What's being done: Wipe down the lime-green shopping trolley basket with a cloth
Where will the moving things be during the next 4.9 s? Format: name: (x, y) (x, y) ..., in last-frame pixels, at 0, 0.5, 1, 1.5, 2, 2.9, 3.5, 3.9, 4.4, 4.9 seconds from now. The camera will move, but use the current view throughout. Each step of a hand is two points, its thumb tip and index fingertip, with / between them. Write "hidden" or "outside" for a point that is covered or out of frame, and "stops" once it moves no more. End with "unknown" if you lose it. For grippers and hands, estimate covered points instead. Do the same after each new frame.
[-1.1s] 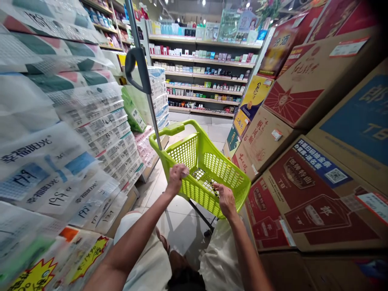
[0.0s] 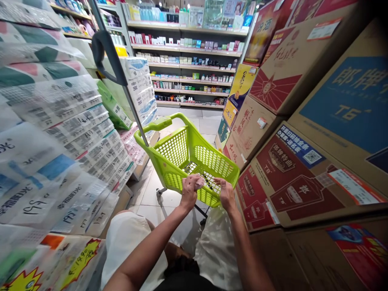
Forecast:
pinkish cleaning cloth: (197, 182) (221, 203) (206, 199) (191, 188) (172, 174) (155, 161) (178, 172) (190, 176) (209, 189) (194, 180)
left hand: (193, 189)/(202, 181) (220, 206)/(228, 203) (205, 199)/(210, 197) (187, 187)/(192, 183) (168, 178)/(173, 171) (159, 162)/(158, 157) (173, 172)/(177, 164) (187, 182)/(194, 172) (207, 196)/(215, 186) (193, 187)/(200, 176)
right hand: (223, 180)/(213, 180) (243, 184)/(226, 182) (237, 183)/(222, 182) (230, 181)/(216, 181) (220, 179)/(209, 180) (215, 179)/(206, 180) (223, 180)/(212, 181) (228, 182)/(216, 182) (244, 187)/(228, 185) (241, 189)/(227, 187)

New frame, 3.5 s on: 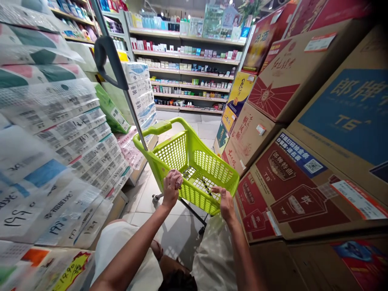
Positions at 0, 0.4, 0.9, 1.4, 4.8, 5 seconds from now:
lime-green shopping trolley: (189, 167) (190, 167) (193, 167) (193, 167) (181, 169) (181, 169)
pinkish cleaning cloth: (176, 179) (189, 183) (208, 197) (192, 188) hidden (127, 164)
left hand: (171, 178)/(175, 170) (185, 189)/(192, 179) (206, 204)/(214, 194) (191, 195)/(199, 183) unknown
right hand: (223, 189)/(212, 188) (228, 191)/(215, 189) (245, 197)/(228, 193) (242, 198)/(227, 196) (187, 189)/(192, 191) (186, 189)/(191, 190)

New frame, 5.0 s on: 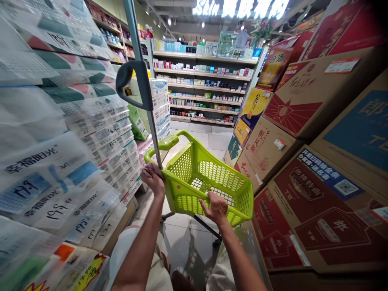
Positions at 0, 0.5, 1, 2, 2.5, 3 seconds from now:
pinkish cleaning cloth: (150, 170) (151, 171) (166, 181) (171, 197) (169, 209) hidden
left hand: (149, 168)/(150, 172) (154, 170)/(151, 173) (171, 182)/(168, 183) (168, 196)/(169, 202) (166, 205)/(167, 209) unknown

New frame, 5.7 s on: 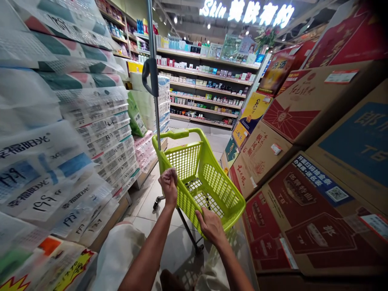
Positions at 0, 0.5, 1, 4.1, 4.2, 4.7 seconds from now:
pinkish cleaning cloth: (169, 175) (170, 183) (177, 196) (144, 204) (146, 198) (170, 195)
left hand: (171, 175)/(171, 178) (173, 183)/(171, 180) (180, 197)/(178, 194) (152, 196)/(153, 199) (154, 199)/(151, 196) (171, 200)/(178, 191)
right hand: (197, 212)/(200, 218) (195, 212)/(197, 219) (196, 208)/(193, 215) (193, 190)/(187, 187) (194, 190)/(189, 188) (203, 187)/(198, 189)

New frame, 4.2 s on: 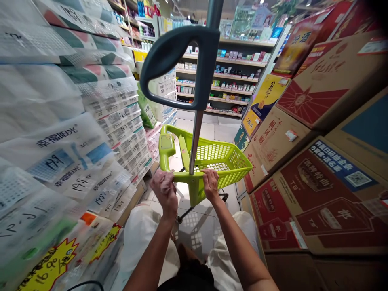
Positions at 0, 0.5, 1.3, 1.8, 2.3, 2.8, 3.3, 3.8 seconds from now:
lime-green shopping trolley: (202, 162) (206, 161) (208, 159) (210, 159) (213, 157) (213, 158) stops
pinkish cleaning cloth: (162, 181) (183, 178) (189, 181) (188, 182) (196, 176) (197, 169) (189, 153) (203, 150)
left hand: (169, 182)/(166, 179) (185, 182)/(191, 175) (192, 184)/(196, 174) (190, 183)/(192, 176) (198, 174)/(200, 169) (197, 171)/(198, 164) (191, 157)/(192, 150) (205, 155)/(205, 156)
right hand: (205, 175)/(200, 173) (214, 172)/(209, 175) (217, 170)/(213, 175) (226, 179)/(226, 172) (219, 183)/(213, 181) (232, 187)/(222, 186) (244, 190)/(235, 190) (237, 188)/(230, 189)

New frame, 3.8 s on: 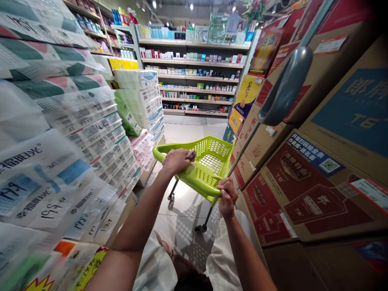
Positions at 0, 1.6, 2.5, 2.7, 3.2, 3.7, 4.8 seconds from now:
pinkish cleaning cloth: (189, 155) (151, 178) (166, 169) (174, 173) (187, 192) hidden (172, 174)
left hand: (191, 160)/(191, 161) (159, 176)/(155, 173) (167, 170)/(169, 166) (173, 176)/(178, 172) (188, 194)/(188, 191) unknown
right hand: (224, 190)/(218, 192) (217, 183)/(215, 181) (227, 180)/(224, 180) (227, 177)/(224, 177) (225, 172)/(222, 167) (229, 174)/(225, 169) (234, 175)/(228, 170)

